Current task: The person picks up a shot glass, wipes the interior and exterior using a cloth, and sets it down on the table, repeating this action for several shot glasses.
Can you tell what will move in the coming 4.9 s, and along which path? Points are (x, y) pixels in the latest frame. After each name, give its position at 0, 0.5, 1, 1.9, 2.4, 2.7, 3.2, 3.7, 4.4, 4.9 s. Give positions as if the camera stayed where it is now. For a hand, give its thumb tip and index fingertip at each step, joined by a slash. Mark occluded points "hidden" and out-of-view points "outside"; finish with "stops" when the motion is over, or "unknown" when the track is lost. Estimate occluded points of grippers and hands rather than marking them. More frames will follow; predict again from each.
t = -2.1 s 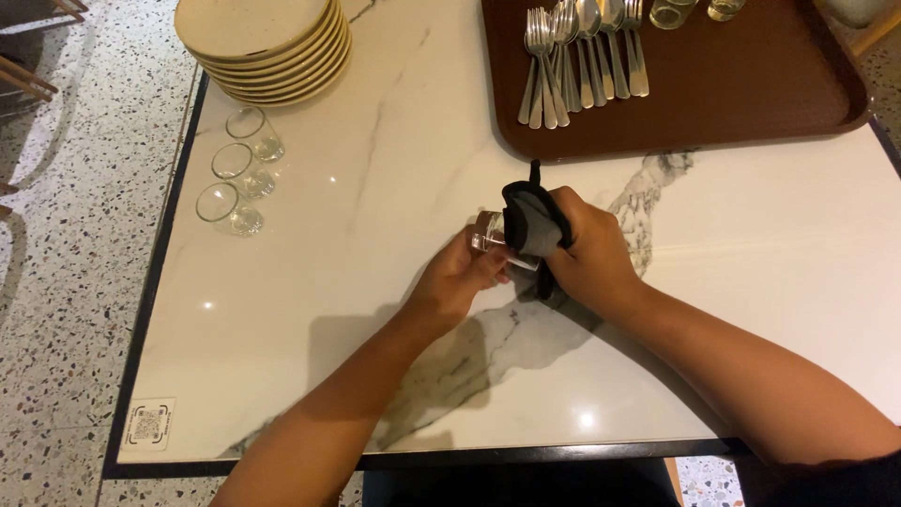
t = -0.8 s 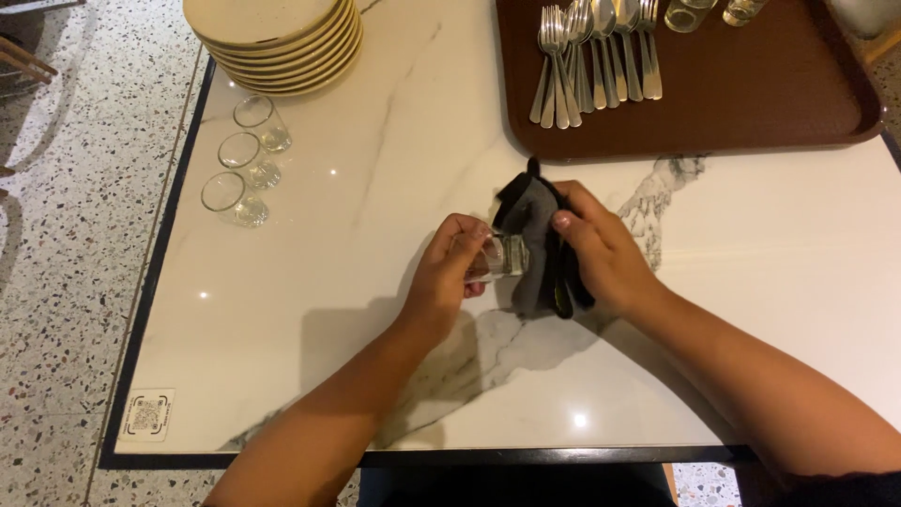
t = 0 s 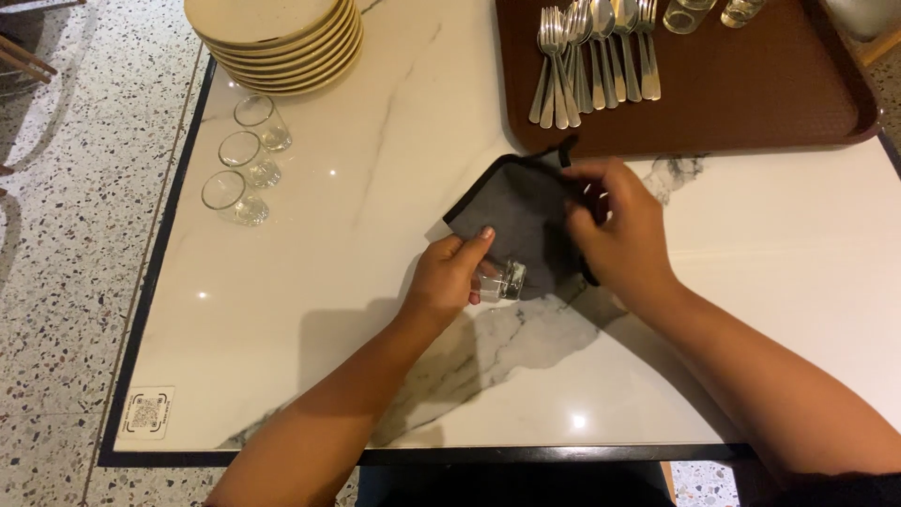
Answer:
gray and yellow cloth: (521, 218) (514, 236) (504, 240) (523, 274) (508, 260) (494, 252) (516, 252) (532, 236) (537, 254) (549, 246)
clear shot glass: (498, 280) (513, 306) hidden hidden hidden hidden hidden hidden (512, 279) (509, 265)
left hand: (492, 230)/(489, 261) (496, 232)/(522, 270) (457, 217)/(489, 243) (499, 264)/(516, 235) (483, 234)/(485, 241) (461, 221)/(475, 245) (477, 249)/(490, 255) (478, 216)/(497, 247) (495, 267)/(502, 216) (538, 302)/(515, 235)
right hand: (571, 205)/(568, 172) (514, 257)/(520, 227) (528, 316)/(486, 305) (544, 252)/(550, 188) (552, 249)/(524, 232) (502, 313)/(486, 258) (514, 253)/(515, 224) (530, 312)/(527, 240) (526, 281)/(544, 230) (535, 251)/(547, 217)

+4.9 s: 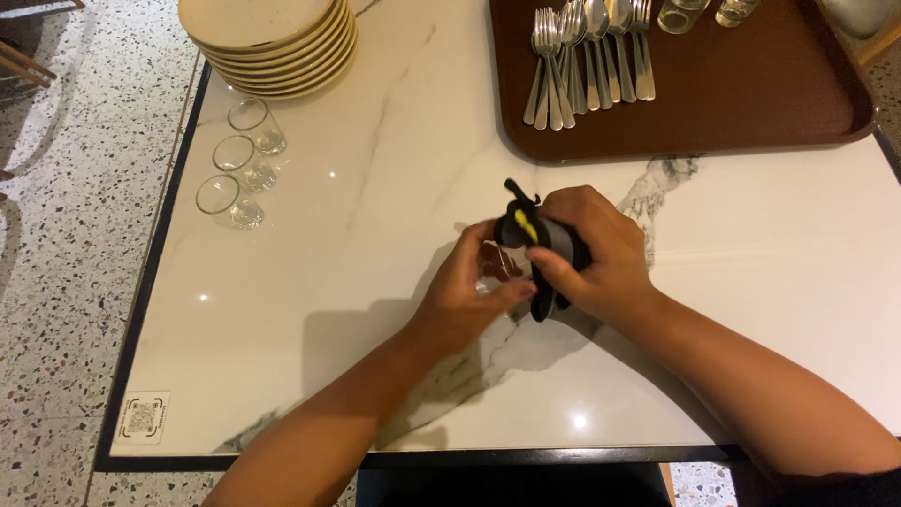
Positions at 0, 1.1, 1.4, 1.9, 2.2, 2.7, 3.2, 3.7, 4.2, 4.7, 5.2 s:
clear shot glass: (504, 263) (509, 268) (508, 258) (509, 270) (503, 262) (508, 254) (506, 259) (518, 243) (509, 249) stops
left hand: (533, 300)/(511, 234) (497, 242)/(514, 242) (518, 277)/(507, 233) (506, 247)/(521, 246) (524, 282)/(496, 238) (527, 274)/(504, 231) (523, 269)/(517, 248) (518, 271)/(515, 241) (519, 276)/(501, 225) (526, 282)/(501, 220) (487, 256)/(504, 234)
right hand: (529, 249)/(541, 215) (523, 253)/(532, 219) (531, 246)/(538, 211) (521, 258)/(533, 220) (531, 216)/(528, 213) (539, 218)/(539, 206) (524, 244)/(537, 211) (542, 221)/(551, 199) (528, 234)/(545, 200) (538, 206)/(536, 204) (556, 184)/(549, 216)

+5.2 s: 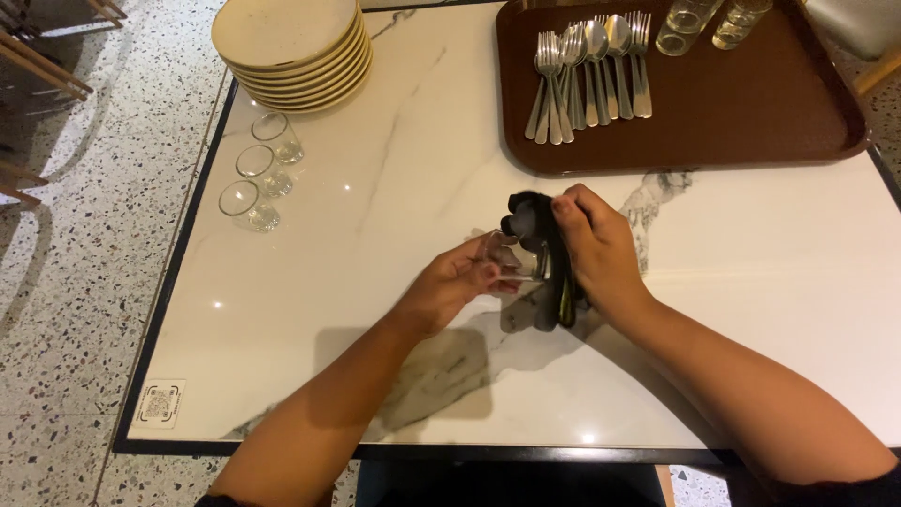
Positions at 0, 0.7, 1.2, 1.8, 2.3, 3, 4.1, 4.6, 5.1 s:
gray and yellow cloth: (546, 253) (511, 245) (517, 250) (515, 232) (508, 234) (510, 238) (545, 222) stops
clear shot glass: (512, 262) (237, 234) (225, 246) (232, 230) stops
clear shot glass: (746, 14) (746, 14) (746, 14) (746, 14) (746, 14) (746, 14) (746, 14) outside outside
left hand: (495, 265)/(512, 246) (260, 225)/(215, 205) (253, 238)/(205, 227) (235, 234)/(156, 217) (357, 197)/(307, 151) (323, 208)/(278, 197) (407, 251)/(385, 211) (412, 253)/(393, 216) (406, 238)/(398, 208)
right hand: (562, 198)/(556, 229) (510, 200)/(511, 219) (523, 204)/(521, 225) (506, 218)/(519, 197) (508, 231)/(494, 194) (507, 239)/(496, 202) (755, 30)/(782, 18) outside (751, 7)/outside

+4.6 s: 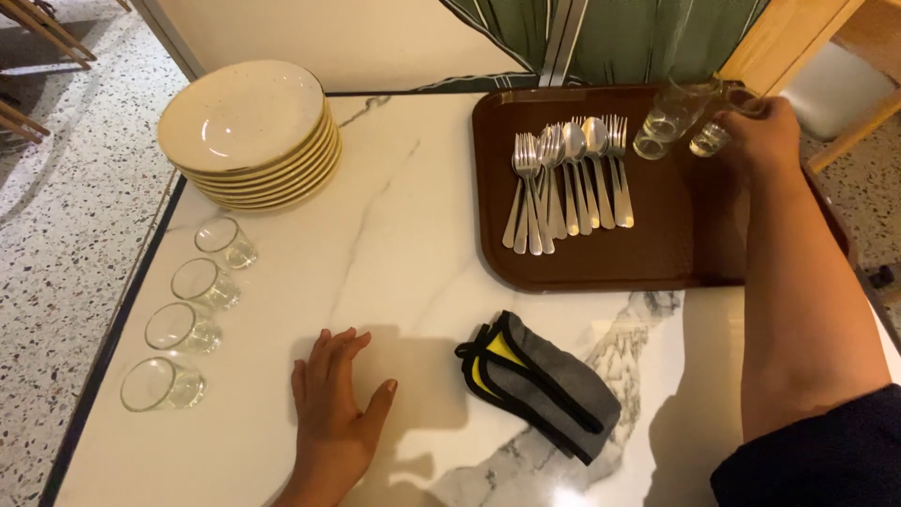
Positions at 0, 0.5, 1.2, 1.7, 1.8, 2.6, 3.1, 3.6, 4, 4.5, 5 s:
gray and yellow cloth: (542, 386) (542, 386) (542, 386) (542, 386) (542, 386) (542, 386) (542, 386) (542, 386) (514, 396) (429, 414) (511, 407)
clear shot glass: (731, 115) (768, 181) (447, 396) (417, 364) (415, 365) (414, 357) (424, 361) (424, 356) (416, 361) (441, 393) (472, 435)
left hand: (387, 387)/(366, 343) (381, 371)/(372, 337) (427, 322)/(465, 323) (400, 311)/(432, 308) (402, 312)/(431, 309) (406, 308)/(432, 303) (412, 316)/(439, 309) (406, 313)/(433, 307) (400, 324)/(425, 309) (430, 347)/(458, 338) (490, 381)/(481, 340)
right hand: (720, 115)/(750, 112) (733, 146)/(757, 140) (490, 457)/(511, 367) (480, 481)/(492, 404) (491, 455)/(499, 381) (531, 375)/(534, 331) (524, 373)/(527, 331) (511, 404)/(518, 346) (496, 388)/(499, 332) (432, 428)/(426, 361) (502, 330)/(489, 337)

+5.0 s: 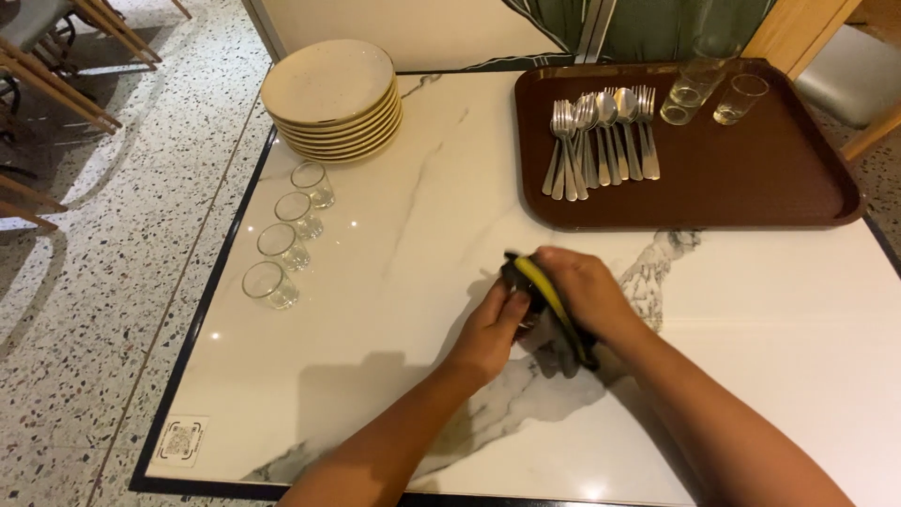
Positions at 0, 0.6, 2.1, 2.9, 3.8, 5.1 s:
gray and yellow cloth: (549, 307) (505, 320) (539, 291) (536, 286) (548, 289) (518, 296)
clear shot glass: (521, 303) hidden (488, 281) (496, 277) (497, 269) (495, 308)
left hand: (530, 289)/(520, 267) (484, 268)/(496, 294) (507, 274)/(500, 256) (483, 259)/(496, 287) (514, 276)/(501, 246) (481, 263)/(497, 286)
right hand: (541, 251)/(528, 263) (495, 344)/(504, 316) (514, 286)/(520, 274) (516, 307)/(526, 296) (529, 281)/(524, 269) (529, 307)/(513, 255)

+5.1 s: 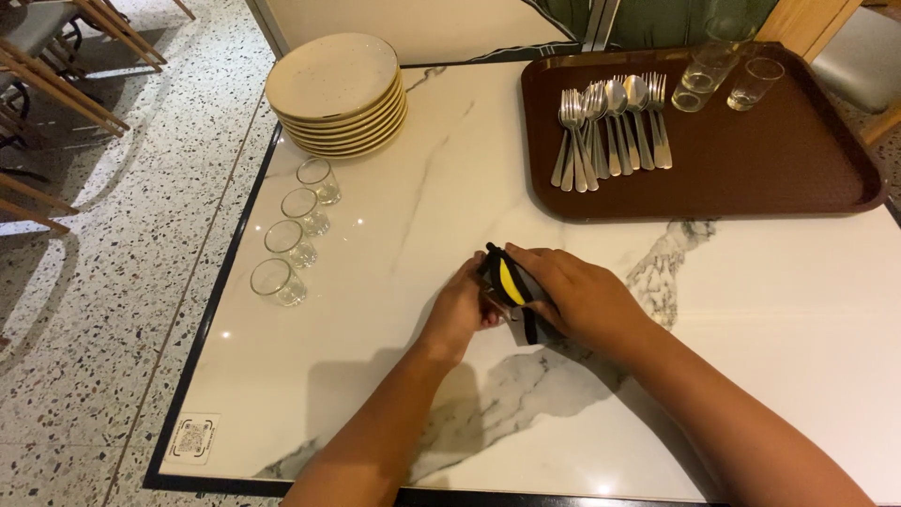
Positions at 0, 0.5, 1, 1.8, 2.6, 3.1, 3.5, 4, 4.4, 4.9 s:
gray and yellow cloth: (514, 289) (546, 289) (546, 289) (552, 265) (567, 242) (528, 297) (494, 316) (521, 298) (550, 286) (569, 276)
clear shot glass: (496, 301) (507, 283) (506, 285) (518, 273) (475, 258) (510, 319) (507, 313) (502, 306) (525, 285) (537, 273)
left hand: (481, 257)/(497, 279) (510, 286)/(508, 265) (506, 283)/(507, 263) (499, 264)/(513, 255) (466, 250)/(464, 240) (510, 285)/(510, 306) (488, 267)/(500, 285) (485, 259)/(504, 283) (534, 294)/(526, 269) (543, 295)/(532, 242)
right hand: (529, 300)/(513, 249) (519, 274)/(522, 275) (515, 276)/(518, 271) (556, 283)/(555, 262) (573, 246)/(567, 214) (535, 273)/(540, 273) (504, 346)/(481, 299) (507, 300)/(524, 269) (538, 259)/(544, 267) (557, 270)/(569, 239)

